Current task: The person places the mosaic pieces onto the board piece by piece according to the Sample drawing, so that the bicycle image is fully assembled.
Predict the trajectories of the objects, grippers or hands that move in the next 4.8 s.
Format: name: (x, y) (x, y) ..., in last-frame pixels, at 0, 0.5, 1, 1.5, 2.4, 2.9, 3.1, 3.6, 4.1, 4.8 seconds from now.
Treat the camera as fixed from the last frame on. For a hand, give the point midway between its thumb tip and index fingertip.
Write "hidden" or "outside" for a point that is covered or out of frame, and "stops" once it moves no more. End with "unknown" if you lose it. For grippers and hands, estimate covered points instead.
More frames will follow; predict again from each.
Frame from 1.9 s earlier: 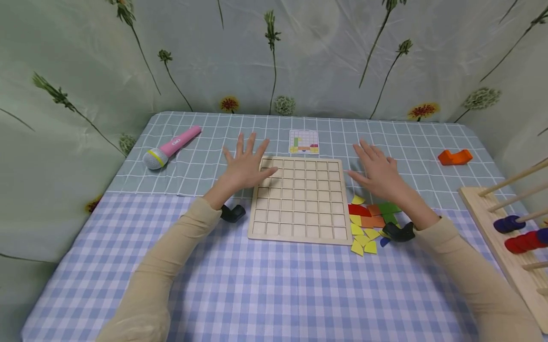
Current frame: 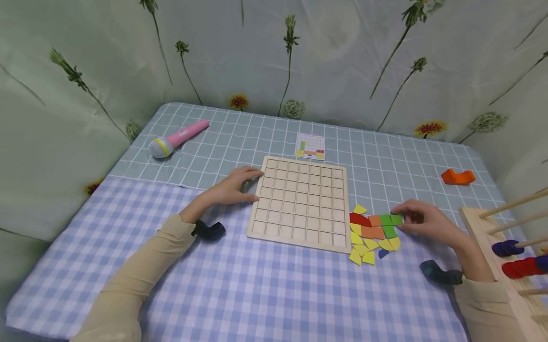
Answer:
green square mosaic tile: (396, 219) (397, 218) (400, 217) (397, 208) (348, 193) (318, 188) (309, 186) (292, 183) (284, 182) (280, 181)
right hand: (395, 221) (396, 221) (399, 220) (396, 212) (346, 196) (313, 188) (303, 186) (286, 184) (278, 183) (279, 181)

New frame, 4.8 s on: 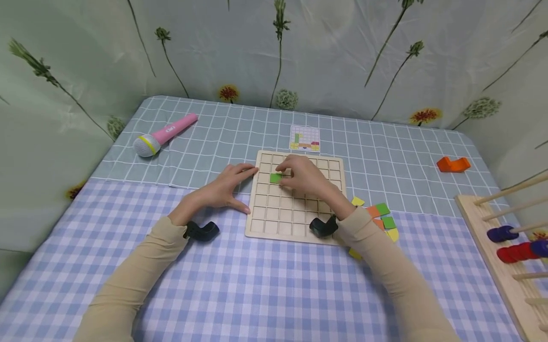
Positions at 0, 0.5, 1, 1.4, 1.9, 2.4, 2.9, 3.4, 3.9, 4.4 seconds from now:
green square mosaic tile: (383, 208) (383, 208) (383, 208) (383, 208) (383, 209) (385, 209) (385, 208) (383, 202) (362, 197) (336, 192)
right hand: (275, 177) (316, 187) (370, 198) (385, 203) (383, 208) (383, 211) (384, 211) (381, 206) (359, 201) (332, 195)

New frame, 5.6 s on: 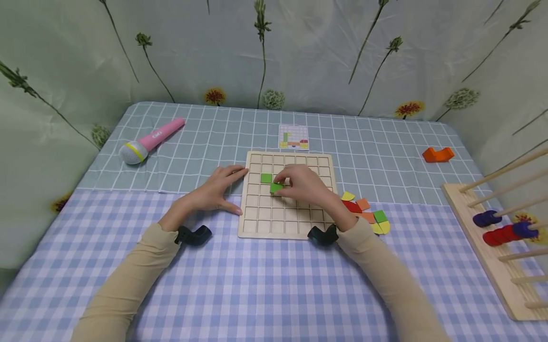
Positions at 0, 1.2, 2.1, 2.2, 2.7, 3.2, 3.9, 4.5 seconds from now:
right hand: (271, 190) (261, 191) (317, 204) (327, 206) (365, 206) (382, 216) (379, 219) (379, 212)

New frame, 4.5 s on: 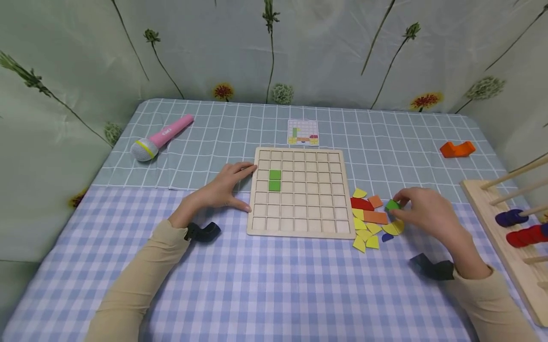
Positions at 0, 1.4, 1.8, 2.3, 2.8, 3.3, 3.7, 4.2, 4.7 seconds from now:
green square mosaic tile: (392, 205) (325, 193) (300, 196) (280, 199) (276, 198) stops
right hand: (392, 210) (322, 196) (297, 198) (277, 201) (272, 199) (269, 200) (274, 198) (297, 199) (347, 198)

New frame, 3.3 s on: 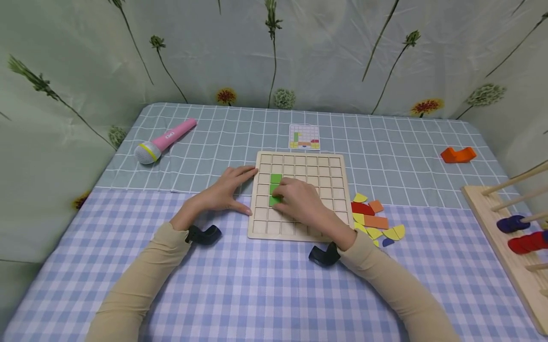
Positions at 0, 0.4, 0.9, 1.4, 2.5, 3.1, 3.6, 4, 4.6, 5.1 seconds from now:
yellow trapezoid mosaic tile: (360, 198) (360, 198) (360, 198) (360, 198) (358, 197) (355, 196) (357, 193) (357, 192) (355, 191) (339, 189)
right hand: (270, 203) (275, 201) (298, 202) (348, 202) (359, 198) (352, 198) (356, 195) (355, 193) (353, 190) (335, 188)

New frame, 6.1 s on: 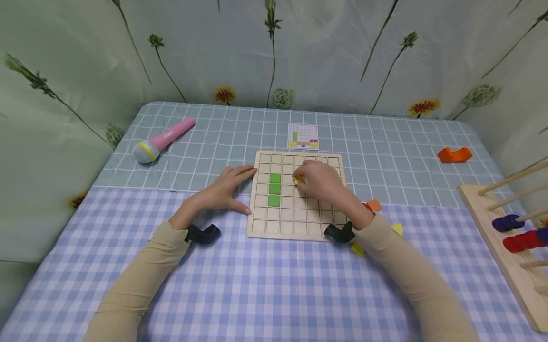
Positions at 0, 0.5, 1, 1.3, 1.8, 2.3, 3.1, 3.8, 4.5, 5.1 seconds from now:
yellow trapezoid mosaic tile: (298, 181) (289, 179) stops
right hand: (293, 181) (285, 180) (282, 181) (282, 177) (283, 178) (299, 181) (340, 200) (358, 218) stops

